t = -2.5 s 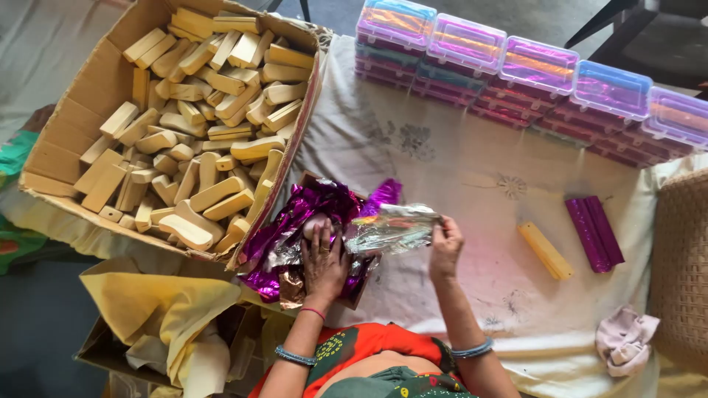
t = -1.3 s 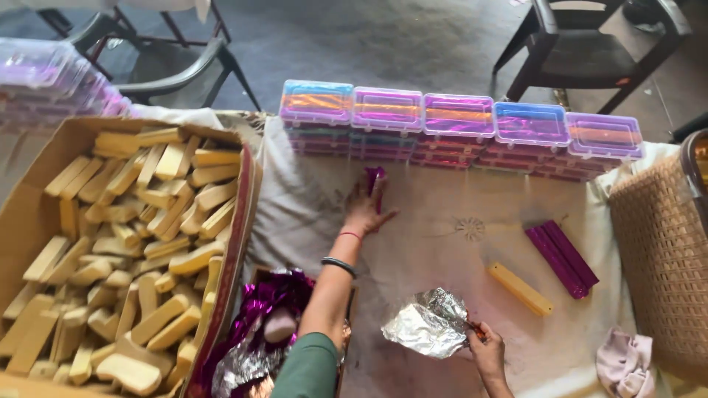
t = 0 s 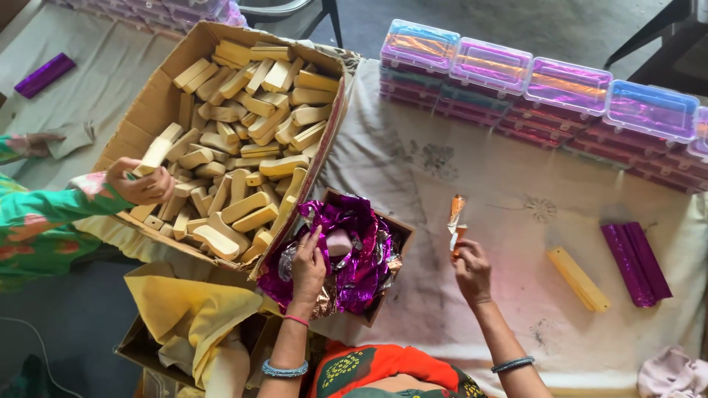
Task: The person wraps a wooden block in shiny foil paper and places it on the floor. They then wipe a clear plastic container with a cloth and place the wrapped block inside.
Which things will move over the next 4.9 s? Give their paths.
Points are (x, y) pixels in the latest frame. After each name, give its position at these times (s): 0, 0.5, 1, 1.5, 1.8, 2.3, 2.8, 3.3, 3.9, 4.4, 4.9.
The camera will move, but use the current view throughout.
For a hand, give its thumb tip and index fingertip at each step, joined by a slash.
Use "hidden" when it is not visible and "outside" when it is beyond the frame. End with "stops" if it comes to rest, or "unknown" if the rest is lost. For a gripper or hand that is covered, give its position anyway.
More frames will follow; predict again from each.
orange and silver foil sheet: (456, 221) (384, 234) (384, 234) (384, 234) (426, 255) (473, 278) (506, 288) (489, 258) (476, 244) (489, 256) (481, 263)
smooth pink stone: (338, 241) (337, 244) (336, 247) (324, 254) (330, 240) stops
left hand: (316, 249)/(321, 225) (320, 257)/(314, 231) (321, 265)/(323, 265) (315, 262)/(306, 251) (307, 255)/(309, 245) (480, 308)/(462, 242) (509, 270)/(512, 272) (484, 254)/(488, 255) (465, 247)/(469, 250) (461, 242)/(463, 250) (491, 256)/(494, 246)
right hand: (460, 258)/(456, 254) (333, 252)/(329, 228) (334, 264)/(335, 234) (331, 259)/(322, 240) (376, 256)/(375, 243) (495, 256)/(492, 252) (539, 252)/(531, 250) (537, 282)/(546, 272) (525, 282)/(518, 276) (515, 276)/(511, 280) (499, 296)/(498, 298)

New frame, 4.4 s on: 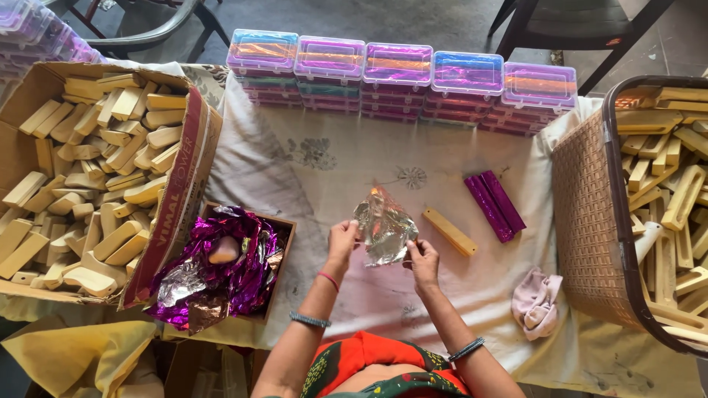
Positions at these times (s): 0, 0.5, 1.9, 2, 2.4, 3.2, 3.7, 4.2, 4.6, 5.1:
orange and silver foil sheet: (384, 228) (387, 236) (392, 230) (391, 234) (390, 235) (390, 241) (386, 241) (386, 237) (393, 238) (392, 234)
pale pink cloth: (537, 302) (537, 302) (395, 247) (394, 231) (374, 217) (393, 226) (401, 236) (406, 195) (382, 197) (389, 252)
left hand: (357, 221)/(362, 228) (376, 227)/(378, 218) (402, 289)/(390, 242) (400, 287)/(393, 244) (404, 290)/(388, 245) (382, 221)/(382, 212) (387, 244)/(390, 222) (388, 266)/(392, 246) (392, 295)/(397, 267) (387, 225)/(386, 216)
right hand: (408, 240)/(407, 245) (407, 262)/(407, 264) (402, 266)/(392, 249) (390, 244)/(384, 227) (387, 234)/(366, 217) (393, 248)/(386, 231) (406, 258)/(397, 245) (398, 214)/(400, 198) (385, 220)/(374, 206) (376, 281)/(372, 267)

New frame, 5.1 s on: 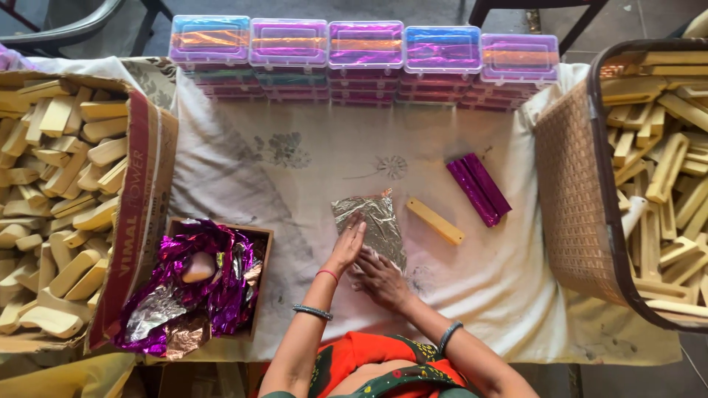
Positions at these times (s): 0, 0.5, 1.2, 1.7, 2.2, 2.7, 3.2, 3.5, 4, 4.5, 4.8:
wooden block: (435, 221) (435, 221) (435, 221) (435, 221) (435, 221) (430, 216) (427, 214) (425, 210) (443, 216) (375, 212) (365, 210)
pale pink cloth: (366, 263) (425, 258) (497, 265) stops
left hand: (363, 225)/(362, 214) (381, 269)/(374, 219) (379, 270)/(375, 221) (356, 249)/(354, 218) (392, 263)/(384, 231) (392, 267)/(384, 231) stops
right hand: (357, 286)/(352, 272) (422, 275)/(424, 259) (407, 220)/(409, 204) (372, 237)/(377, 203) (387, 242)/(389, 217) (429, 226)/(438, 204) (431, 226)/(437, 214) (429, 222)/(435, 209) (432, 223)/(441, 210) (391, 210)/(389, 207) (381, 208)/(378, 207)

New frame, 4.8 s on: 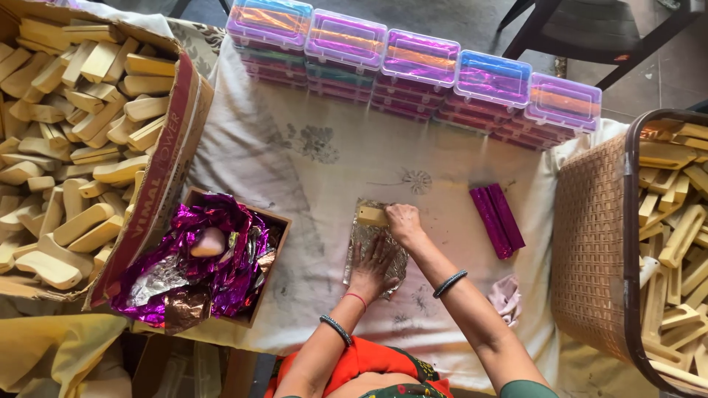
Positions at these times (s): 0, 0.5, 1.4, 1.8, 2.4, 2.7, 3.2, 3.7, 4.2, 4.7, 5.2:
orange and silver foil sheet: (377, 248) (377, 248) (377, 248) (381, 247) (393, 219) (392, 220) (385, 225) (378, 251) stops
wooden block: (381, 217) (383, 215) (386, 218) (386, 217) (392, 214) (390, 217) (384, 224) (380, 226) (387, 230) (384, 228) (381, 228)
left hand: (398, 281)/(397, 245) (397, 280)/(397, 245) (398, 281)/(398, 245) (395, 265)/(389, 247) (375, 214)/(376, 206) (374, 219)/(376, 207) (380, 217)/(376, 189) (382, 309)/(384, 299) (374, 229)/(382, 221) (374, 229)/(379, 223) (374, 234)/(378, 227)
right hand: (394, 217)/(391, 215) (391, 215)/(394, 197) (402, 213)/(406, 200) (395, 221)/(402, 200) (398, 218)/(403, 201) (399, 219)/(403, 211) (398, 223)/(402, 217) (393, 236)/(401, 227) (394, 236)/(399, 230) (399, 225)/(401, 215) (398, 234)/(398, 222)

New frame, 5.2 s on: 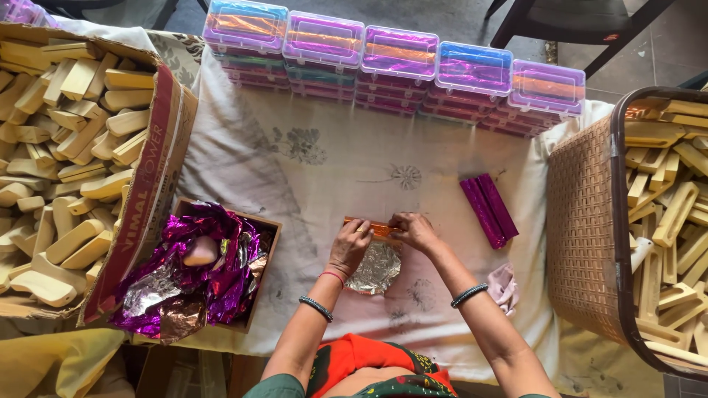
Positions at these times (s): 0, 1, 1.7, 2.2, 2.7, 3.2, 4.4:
wooden block: (373, 231) (373, 242) (378, 244) (369, 246) stops
left hand: (367, 237)/(370, 230) (362, 243)/(367, 230) (362, 242)/(367, 232) (370, 287)/(376, 273) (357, 249)/(363, 250) (309, 231)/(313, 232) (355, 235)/(358, 239)
right hand: (391, 236)/(391, 223) (389, 251)/(386, 238) (387, 248)/(388, 235) (385, 252)/(389, 240) (383, 253)/(388, 242) (385, 259)/(390, 248) (386, 251)/(388, 239)

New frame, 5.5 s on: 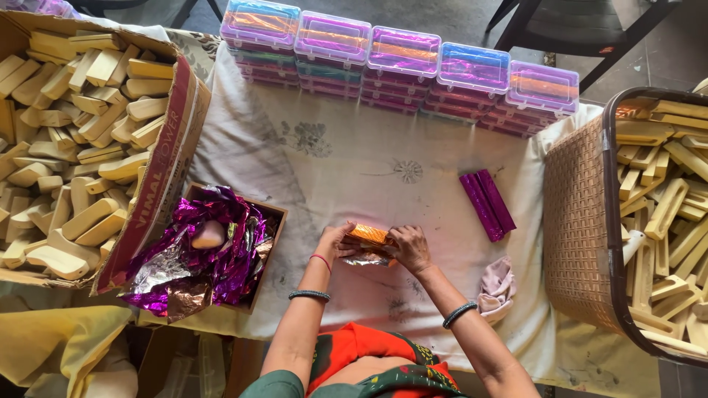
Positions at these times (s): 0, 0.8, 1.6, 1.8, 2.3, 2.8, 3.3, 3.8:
wooden block: (371, 235) (376, 239) (368, 243) (365, 246) (364, 247) (368, 247) (380, 249) (378, 252)
left hand: (355, 222)/(355, 232) (363, 240)/(369, 231) (363, 260)/(369, 249) (368, 302)/(375, 282) (366, 311)/(374, 289) (367, 250)/(367, 240) (362, 241)/(367, 237) (359, 246)/(364, 238)
right hand: (385, 248)/(390, 238) (382, 249)/(385, 230) (379, 256)/(381, 240) (379, 258)/(381, 242) (381, 259)/(382, 241) (384, 252)/(383, 238) (399, 259)/(410, 234) (396, 246)/(404, 232)

